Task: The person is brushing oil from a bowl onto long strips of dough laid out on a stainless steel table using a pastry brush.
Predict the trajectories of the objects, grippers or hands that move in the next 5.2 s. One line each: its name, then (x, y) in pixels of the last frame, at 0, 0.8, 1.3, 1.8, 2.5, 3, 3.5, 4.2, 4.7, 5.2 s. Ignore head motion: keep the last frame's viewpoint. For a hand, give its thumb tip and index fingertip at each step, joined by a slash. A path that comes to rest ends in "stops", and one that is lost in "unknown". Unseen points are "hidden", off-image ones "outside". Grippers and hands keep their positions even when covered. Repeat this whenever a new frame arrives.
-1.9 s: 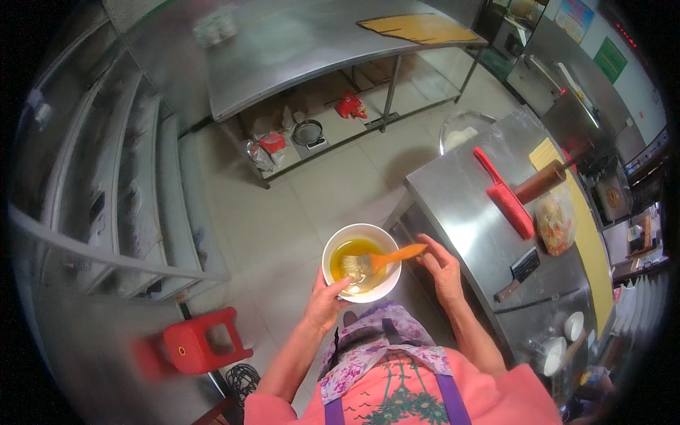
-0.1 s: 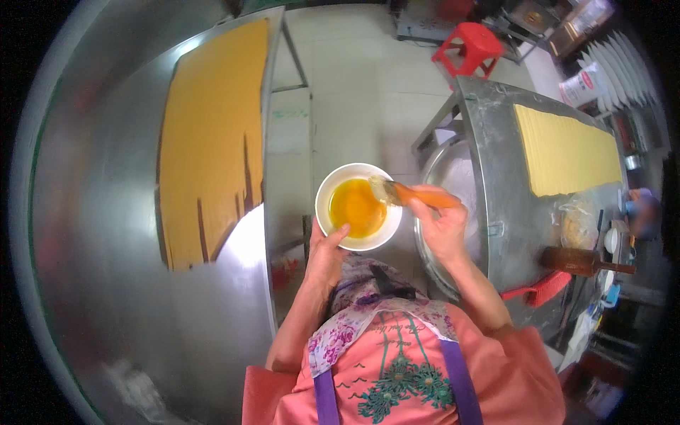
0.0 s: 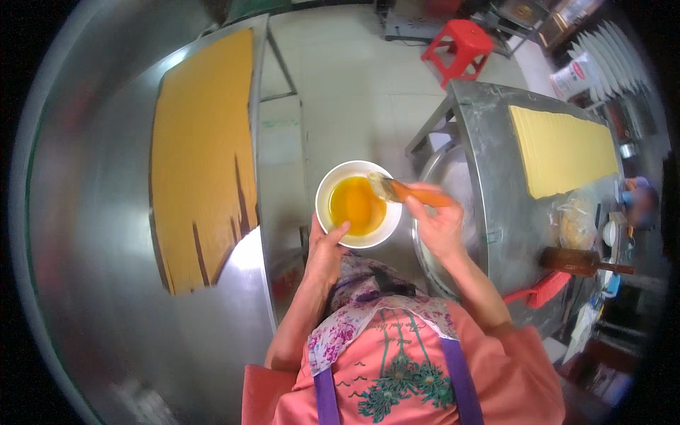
white bowl of oil: (358, 204) (420, 52) (471, 31) (505, 45) (560, 94) (577, 131) (582, 145) (585, 143) (601, 145) (603, 144)
pastry brush with orange wooden handle: (409, 192) (436, 36) (488, 31) (507, 32) (567, 84) (589, 125) (585, 148) (527, 180) (588, 158) (527, 137)
left hand: (348, 224)/(332, 203) (408, 46)/(406, 46) (461, 22)/(462, 26) (499, 34)/(502, 41) (562, 82)/(558, 90) (581, 124)/(578, 132) (588, 139)/(583, 146) (592, 136)/(585, 142) (606, 137)/(601, 143) (608, 136)/(603, 142)
right hand: (413, 197)/(410, 187) (437, 38)/(437, 38) (487, 30)/(490, 33) (506, 33)/(510, 35) (565, 80)/(564, 82) (589, 120)/(589, 122) (586, 150)/(584, 153) (531, 183)/(525, 185) (587, 157)/(586, 159) (532, 147)/(527, 146)

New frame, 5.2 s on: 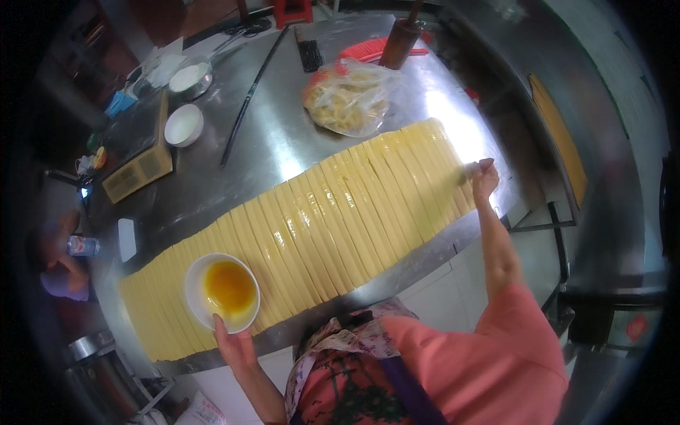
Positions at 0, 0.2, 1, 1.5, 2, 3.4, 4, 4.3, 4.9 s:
white bowl of oil: (222, 293) (231, 292) (248, 277) (263, 271) (318, 255) (303, 237) (261, 248) (261, 253) (278, 242)
pastry brush with orange wooden handle: (476, 170) (402, 161) (414, 202) (460, 213) (350, 244) (478, 163) (330, 223) (463, 147) (370, 160)
left hand: (214, 317)/(217, 302) (222, 316)/(226, 301) (238, 300)/(241, 284) (248, 294)/(252, 278) (304, 274)/(298, 258) (293, 255)/(290, 246) (251, 271)/(253, 259) (252, 275)/(254, 262) (271, 263)/(270, 251)
right hand: (469, 162)/(470, 164) (405, 169)/(401, 167) (415, 216)/(412, 211) (452, 213)/(454, 212) (353, 245)/(351, 238) (483, 158)/(482, 160) (337, 221)/(338, 219) (462, 145)/(461, 147) (372, 158)/(373, 162)

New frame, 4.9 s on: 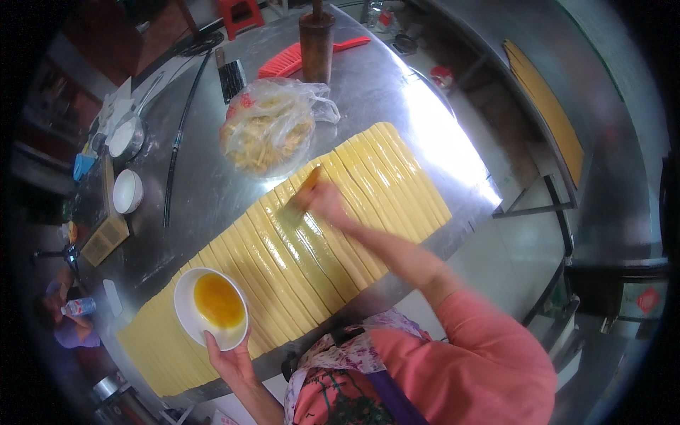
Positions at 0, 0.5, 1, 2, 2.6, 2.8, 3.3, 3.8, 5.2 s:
white bowl of oil: (210, 308) (220, 301) (229, 308) (232, 329) (244, 325) (254, 326) (267, 327) (234, 340) (151, 390)
pastry brush with orange wooden handle: (303, 194) (432, 166) (447, 189) (450, 202) (318, 308) (266, 333) (294, 306) (291, 295) (260, 260)
left hand: (204, 332)/(209, 315) (214, 324)/(219, 306) (221, 333)/(225, 314) (224, 353)/(228, 336) (238, 346)/(237, 329) (248, 346)/(242, 329) (259, 346)/(254, 328) (230, 361)/(231, 345) (153, 404)/(155, 393)
right hand: (303, 193)/(309, 194) (440, 161)/(439, 164) (451, 193)/(450, 189) (446, 202)/(446, 204) (319, 311)/(316, 302) (269, 335)/(266, 327) (291, 305)/(293, 297) (297, 286)/(295, 285) (253, 259)/(257, 252)

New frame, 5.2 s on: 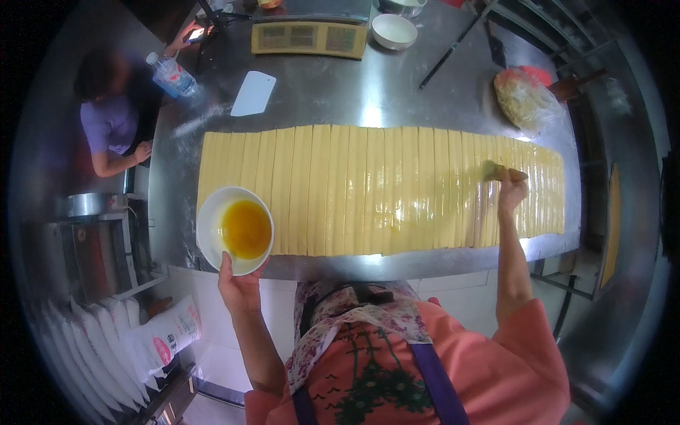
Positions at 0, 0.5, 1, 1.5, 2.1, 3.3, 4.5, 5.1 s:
white bowl of oil: (235, 231) (199, 201) (215, 190) (251, 197) (204, 211) (171, 229) (165, 203) (163, 201)
pastry brush with orange wooden handle: (503, 173) (243, 208) (419, 152) (267, 182) (286, 199) (362, 179) (260, 158) (315, 126)
left hand: (222, 252)/(230, 238) (182, 219)/(192, 208) (198, 207)/(208, 196) (233, 212)/(236, 197) (193, 228)/(199, 217) (161, 248)/(171, 238) (155, 222)/(163, 214) (155, 219)/(162, 213)
right hand: (500, 169)/(501, 167) (255, 208)/(253, 200) (415, 150)/(421, 150) (263, 183)/(266, 179) (291, 191)/(291, 192) (366, 179)/(371, 177) (268, 172)/(267, 162) (307, 123)/(312, 122)

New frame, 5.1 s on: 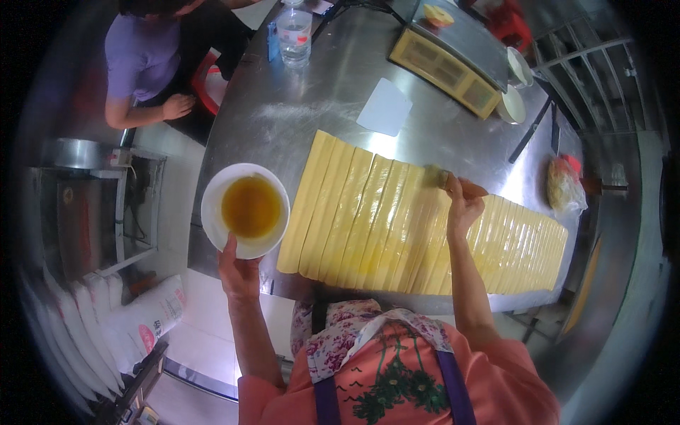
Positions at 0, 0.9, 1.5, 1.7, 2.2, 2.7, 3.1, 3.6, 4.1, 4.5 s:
white bowl of oil: (245, 210) (224, 242) (256, 245) (278, 248) (287, 241) (232, 224) (228, 204) stops
pastry brush with orange wooden handle: (457, 185) (329, 162) (322, 230) (303, 233) (356, 217) (359, 269) (374, 201) (332, 224) (300, 226) (386, 159)
left hand: (231, 235)/(232, 220) (218, 268)/(217, 250) (248, 264)/(241, 244) (268, 264)/(259, 242) (272, 256)/(267, 238) (232, 243)/(227, 226) (227, 224)/(223, 211) (240, 262)/(226, 251) (275, 272)/(265, 260) (280, 268)/(272, 260)
right hand: (452, 179)/(452, 177) (334, 183)/(329, 168) (323, 233)/(323, 222) (305, 240)/(306, 228) (368, 208)/(364, 203) (367, 261)/(365, 259) (378, 202)/(377, 200) (336, 222)/(336, 219) (304, 218)/(306, 218) (394, 156)/(393, 156)

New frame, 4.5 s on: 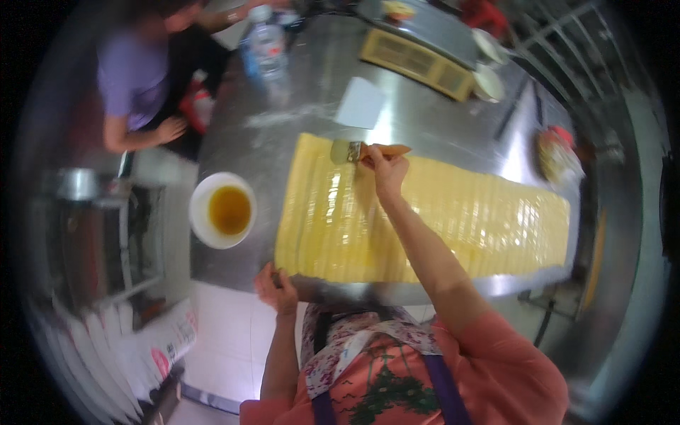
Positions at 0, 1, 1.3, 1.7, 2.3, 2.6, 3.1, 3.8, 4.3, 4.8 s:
pastry brush with orange wooden handle: (368, 151) (375, 212) (489, 223) (425, 189) (409, 153) (353, 250) (365, 164) (342, 171) (341, 121) (295, 278)
left hand: (280, 272)/(271, 265) (273, 269)/(266, 261) (274, 270)/(267, 262) (276, 280)/(265, 272) (298, 318)/(285, 314) (288, 293)/(287, 291) (286, 294)/(292, 292) stops
right hand: (374, 147)/(374, 147) (378, 210)/(374, 212) (486, 223)/(483, 219) (427, 190)/(424, 188) (403, 158)/(403, 156) (356, 241)/(354, 237) (376, 176)/(370, 169) (348, 177)/(347, 171) (333, 130)/(333, 128) (298, 281)/(292, 276)

